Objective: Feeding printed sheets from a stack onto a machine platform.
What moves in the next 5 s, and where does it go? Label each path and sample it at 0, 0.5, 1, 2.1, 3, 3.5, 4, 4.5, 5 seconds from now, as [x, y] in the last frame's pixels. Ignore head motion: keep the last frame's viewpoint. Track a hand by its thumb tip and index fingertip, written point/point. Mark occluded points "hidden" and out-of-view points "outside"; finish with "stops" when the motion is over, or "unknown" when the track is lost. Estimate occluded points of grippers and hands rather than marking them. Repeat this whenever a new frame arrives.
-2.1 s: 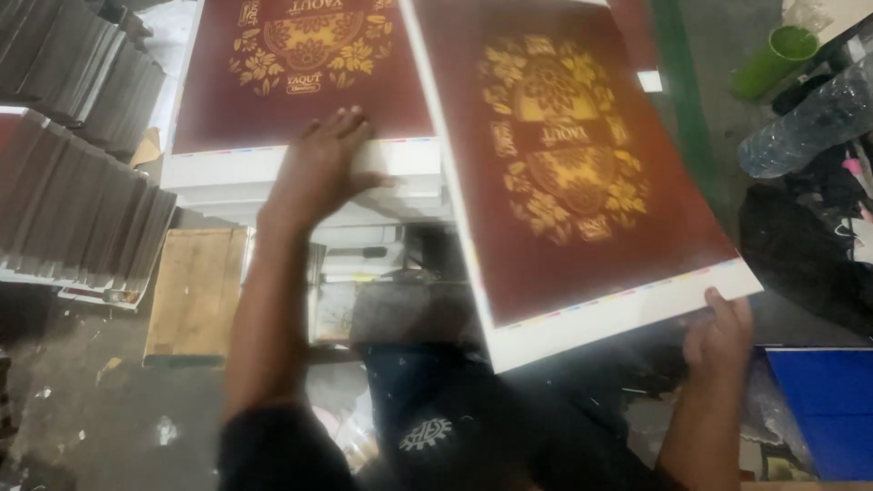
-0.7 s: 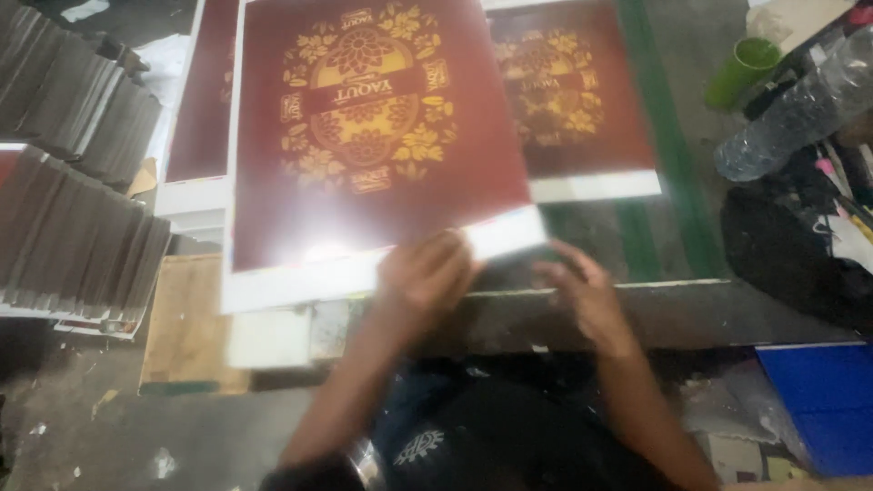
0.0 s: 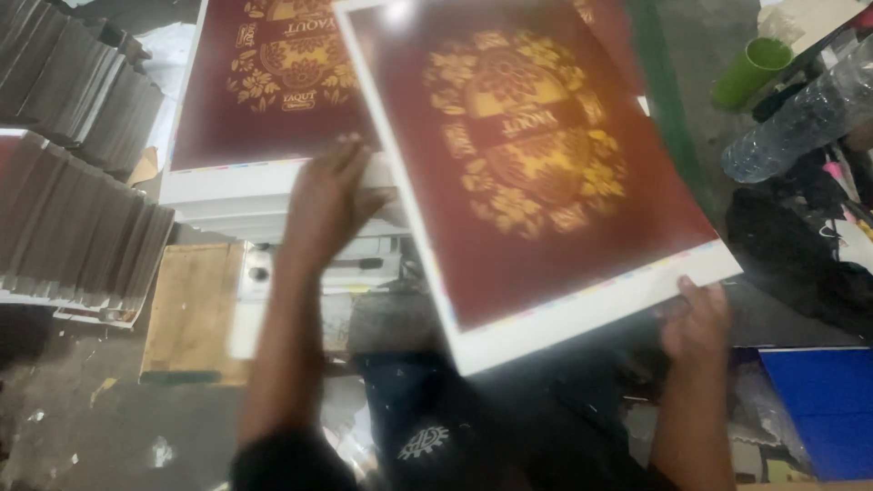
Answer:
maroon and gold printed sheet: [525, 130] [582, 170] [559, 151] [626, 70] [626, 70] hidden hidden hidden hidden
maroon and gold printed sheet: [293, 48] [306, 54] [325, 84] [468, 93] [576, 172] [552, 118] [559, 73] stops
maroon and gold printed sheet: hidden hidden [189, 123] [189, 123] [299, 62] [325, 82] [359, 101] [502, 101] [570, 163]
left hand: [390, 199]/[373, 149] [346, 149]/[348, 142] [387, 205]/[378, 210] [498, 271]/[486, 235] [346, 144]/[349, 139] [389, 199]/[389, 199] [478, 266]/[470, 259] [454, 237]/[442, 213] [394, 194]/[358, 153]
right hand: [684, 280]/[686, 259] [707, 319]/[715, 296] [660, 259]/[665, 250] [622, 261]/[627, 232] [695, 306]/[698, 290] [645, 204]/[647, 200] [547, 260]/[553, 242] [651, 268]/[655, 255] [698, 307]/[703, 288]

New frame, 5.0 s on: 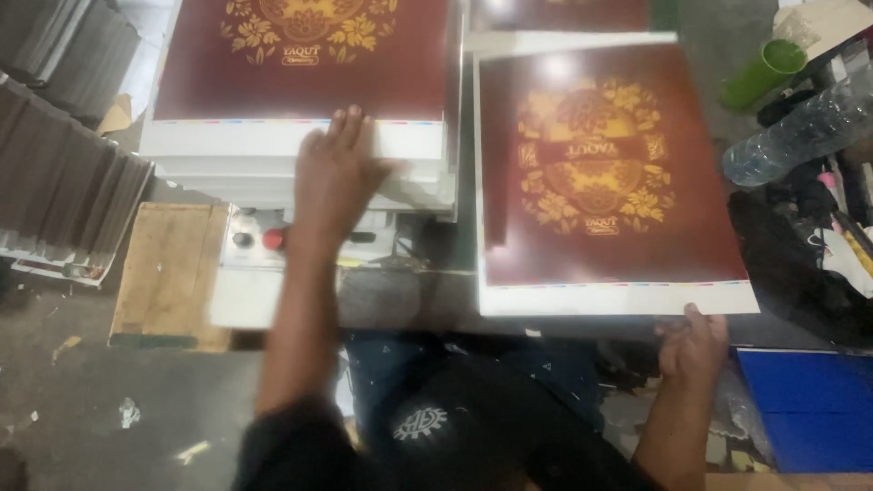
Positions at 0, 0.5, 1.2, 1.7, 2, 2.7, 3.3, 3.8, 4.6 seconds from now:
maroon and gold printed sheet: [591, 150] [568, 122] [625, 52] [625, 52] hidden hidden hidden hidden hidden
maroon and gold printed sheet: [307, 20] [306, 16] [419, 52] [514, 97] [580, 146] [566, 125] [594, 63] stops
maroon and gold printed sheet: hidden hidden [288, 40] [288, 40] [288, 40] [334, 26] [410, 54] [516, 83] [577, 162]
maroon and gold printed sheet: hidden hidden hidden hidden hidden [203, 62] [203, 62] [203, 62] [308, 42]
left hand: [400, 167]/[365, 119] [373, 129]/[370, 129] [533, 241]/[539, 229] [401, 213]/[416, 186] [376, 165]/[359, 121] [381, 150]/[378, 158] [513, 250]/[502, 245] [462, 212]/[455, 185] [354, 123]/[355, 125]
right hand: [690, 305]/[696, 287] [645, 237]/[652, 226] [570, 248]/[558, 226] [660, 263]/[664, 244] [696, 300]/[702, 279] [650, 240]/[655, 232] [562, 252]/[557, 236] [643, 258]/[649, 240] [671, 290]/[680, 276]

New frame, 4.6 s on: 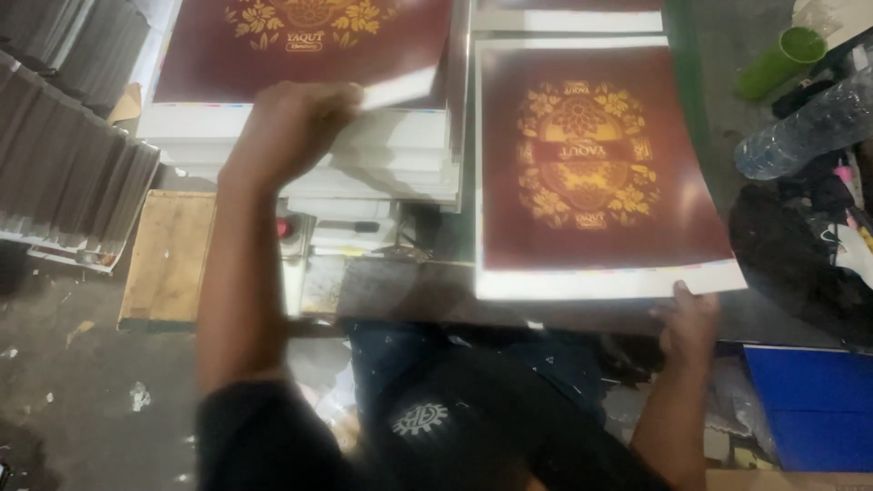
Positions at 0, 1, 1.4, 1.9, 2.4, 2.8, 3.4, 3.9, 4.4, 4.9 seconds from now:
maroon and gold printed sheet: [584, 150] [581, 40] [581, 40] [581, 40] [581, 40] hidden hidden hidden hidden hidden
maroon and gold printed sheet: [307, 19] outside outside [571, 72] [577, 144] [573, 90] outside outside outside hidden
maroon and gold printed sheet: hidden [398, 70] [398, 70] [398, 70] [319, 10] [319, 3] [441, 22] [559, 76] [592, 147] [578, 98]
left hand: [357, 108]/[358, 110] [305, 47]/[306, 53] [529, 240]/[531, 222] [426, 169]/[410, 133] [400, 165]/[382, 134] [380, 143]/[375, 146] [542, 252]/[526, 239] [434, 171]/[412, 128] [410, 156]/[383, 116] [382, 113]/[389, 116]
right hand: [678, 283]/[687, 269] [629, 264]/[633, 249] [557, 251]/[553, 214] [671, 269]/[680, 251] [665, 277]/[672, 262] [650, 199]/[651, 192] [561, 261]/[548, 241] [672, 258]/[679, 243] [692, 292]/[700, 273] [654, 205]/[659, 200]

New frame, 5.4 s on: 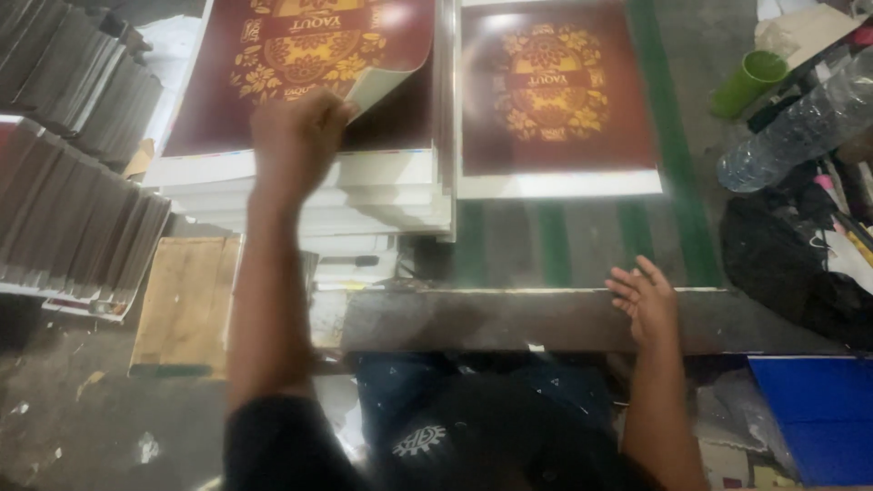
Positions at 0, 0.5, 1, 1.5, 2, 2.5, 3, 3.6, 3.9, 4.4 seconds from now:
maroon and gold printed sheet: [314, 34] [330, 43] [511, 84] [581, 156] [551, 109] [563, 65] [563, 65] [563, 65] hidden hidden
maroon and gold printed sheet: [398, 116] [398, 116] [398, 116] [317, 62] [308, 49] [373, 74] [493, 102] [569, 164] [550, 139] [556, 93]
maroon and gold printed sheet: hidden hidden hidden hidden hidden [293, 47] [293, 47] [293, 47] [303, 57] [360, 65]
left hand: [354, 104]/[340, 117] [387, 121]/[379, 153] [463, 229]/[457, 204] [402, 201]/[366, 161] [378, 178]/[370, 185] [496, 236]/[491, 231] [466, 237]/[458, 206] [399, 189]/[369, 153] [374, 154]/[378, 158] [464, 193]/[454, 195]
right hand: [632, 274]/[641, 259] [560, 260]/[554, 236] [637, 256]/[645, 237] [682, 286]/[688, 270] [649, 201]/[650, 196] [555, 257]/[548, 240] [635, 266]/[656, 227] [681, 289]/[687, 275] [651, 242]/[657, 233] [598, 253]/[595, 238]

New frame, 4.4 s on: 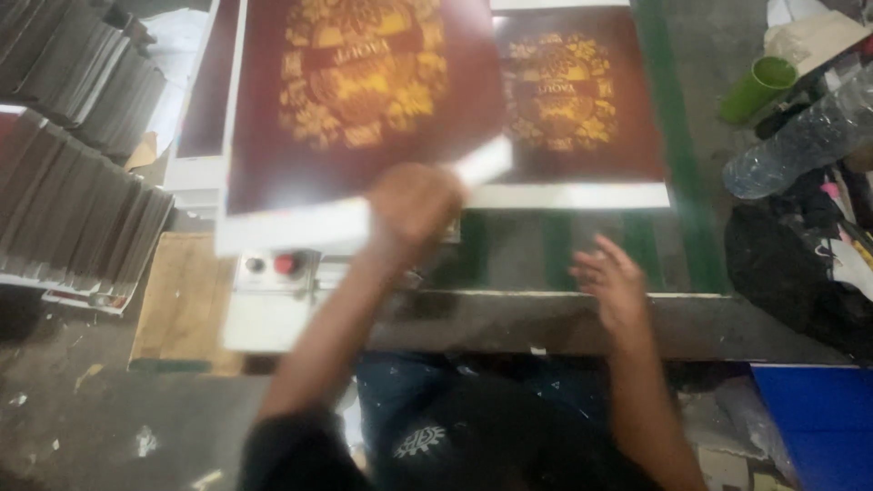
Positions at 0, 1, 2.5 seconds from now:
maroon and gold printed sheet: [366, 57] [572, 162] [612, 79]
maroon and gold printed sheet: [205, 79] [205, 79] [448, 87]
left hand: [466, 190]/[457, 192] [384, 188]/[367, 146] [560, 301]/[558, 276]
right hand: [599, 254]/[597, 239] [694, 306]/[702, 286] [580, 265]/[560, 260]

